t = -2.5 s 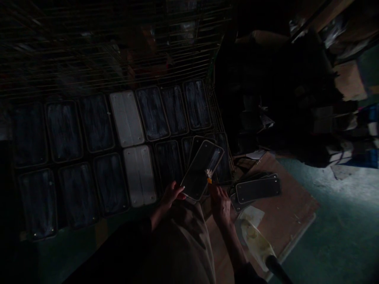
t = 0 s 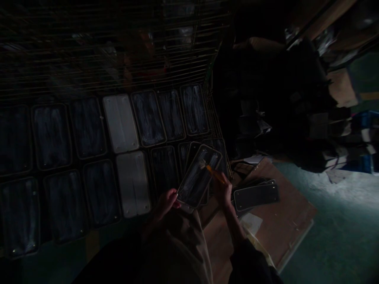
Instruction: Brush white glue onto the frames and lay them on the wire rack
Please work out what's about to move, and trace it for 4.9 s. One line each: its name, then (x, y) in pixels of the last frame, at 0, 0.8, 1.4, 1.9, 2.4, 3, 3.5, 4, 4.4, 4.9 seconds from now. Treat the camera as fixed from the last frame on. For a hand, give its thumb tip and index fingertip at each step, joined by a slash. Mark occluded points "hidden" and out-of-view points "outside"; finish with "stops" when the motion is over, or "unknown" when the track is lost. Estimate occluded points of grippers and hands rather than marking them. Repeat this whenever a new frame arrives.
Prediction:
orange-handled glue brush: (212, 171) (214, 167) (195, 210) (203, 210) (216, 194) (242, 199) (237, 197) (241, 205) (251, 256) (261, 259)
black rectangular framed panel: (200, 177) (199, 177) (200, 174) (200, 174) (201, 175) (190, 160) (178, 115) (174, 113) stops
left hand: (180, 194)/(178, 194) (180, 194)/(178, 194) (180, 195)/(178, 194) (180, 195)/(178, 194) (182, 196)/(181, 194) (170, 173)/(172, 172) (170, 134)/(167, 133) (175, 135)/(171, 136) (185, 182)/(179, 181) (186, 191)/(180, 185)
right hand: (215, 178)/(212, 173) (218, 180)/(213, 171) (202, 217)/(196, 212) (209, 218)/(204, 213) (221, 207)/(221, 201) (242, 215)/(246, 206) (244, 209)/(241, 202) (243, 219)/(244, 212) (256, 264)/(253, 259) (261, 255)/(257, 251)

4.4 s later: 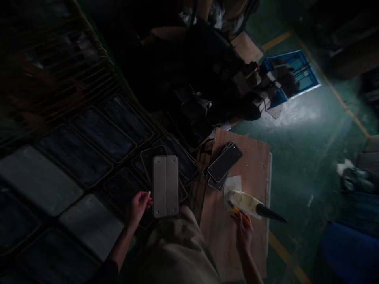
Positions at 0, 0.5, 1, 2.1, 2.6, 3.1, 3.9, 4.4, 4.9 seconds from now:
orange-handled glue brush: (237, 211) (247, 207) hidden hidden (245, 211) (248, 205) (252, 206) (247, 211) (243, 199)
light grey rectangular framed panel: (166, 185) (167, 186) (169, 186) (173, 181) (174, 183) (176, 179) (181, 171) stops
black rectangular framed panel: (163, 176) (163, 176) (163, 176) (163, 176) (163, 176) (169, 170) (180, 160) stops
left hand: (151, 192)/(149, 195) (162, 198)/(154, 197) (163, 190)/(155, 193) (167, 182)/(157, 179) (167, 182)/(157, 180) unknown
right hand: (240, 214)/(240, 212) (245, 204)/(244, 203) unknown

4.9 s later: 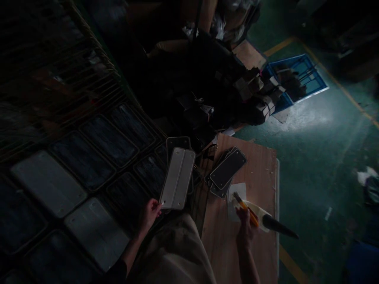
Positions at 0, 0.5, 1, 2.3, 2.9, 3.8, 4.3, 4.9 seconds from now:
orange-handled glue brush: (245, 207) (194, 166) (189, 176) (170, 193) (186, 162) (181, 188) (185, 212) (187, 209)
right hand: (246, 211)/(247, 209) (198, 176)/(194, 170) (194, 186)/(188, 182) (174, 201)/(169, 199) (190, 171)/(187, 167) (185, 197)/(180, 194) (190, 219)/(186, 214) (193, 215)/(189, 211)

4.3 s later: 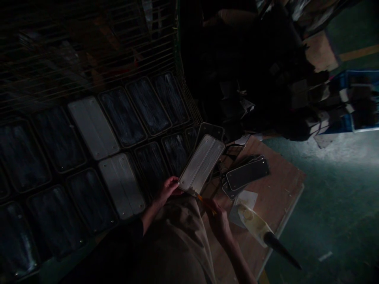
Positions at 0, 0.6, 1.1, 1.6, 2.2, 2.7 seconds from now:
orange-handled glue brush: (203, 200) (204, 197) (244, 189) (233, 181) (227, 182) (223, 161)
light grey rectangular framed panel: (202, 165) (203, 165) (200, 171) (153, 176) stops
left hand: (181, 183)/(179, 181) (180, 183)/(179, 181) (175, 189)/(178, 183) (138, 205)/(140, 200) (149, 203)/(148, 201) (168, 204)/(164, 206)
right hand: (206, 207)/(203, 202) (210, 205)/(206, 200) (252, 204)/(252, 194) (239, 193)/(241, 186) (234, 190)/(234, 184) (227, 173)/(224, 166)

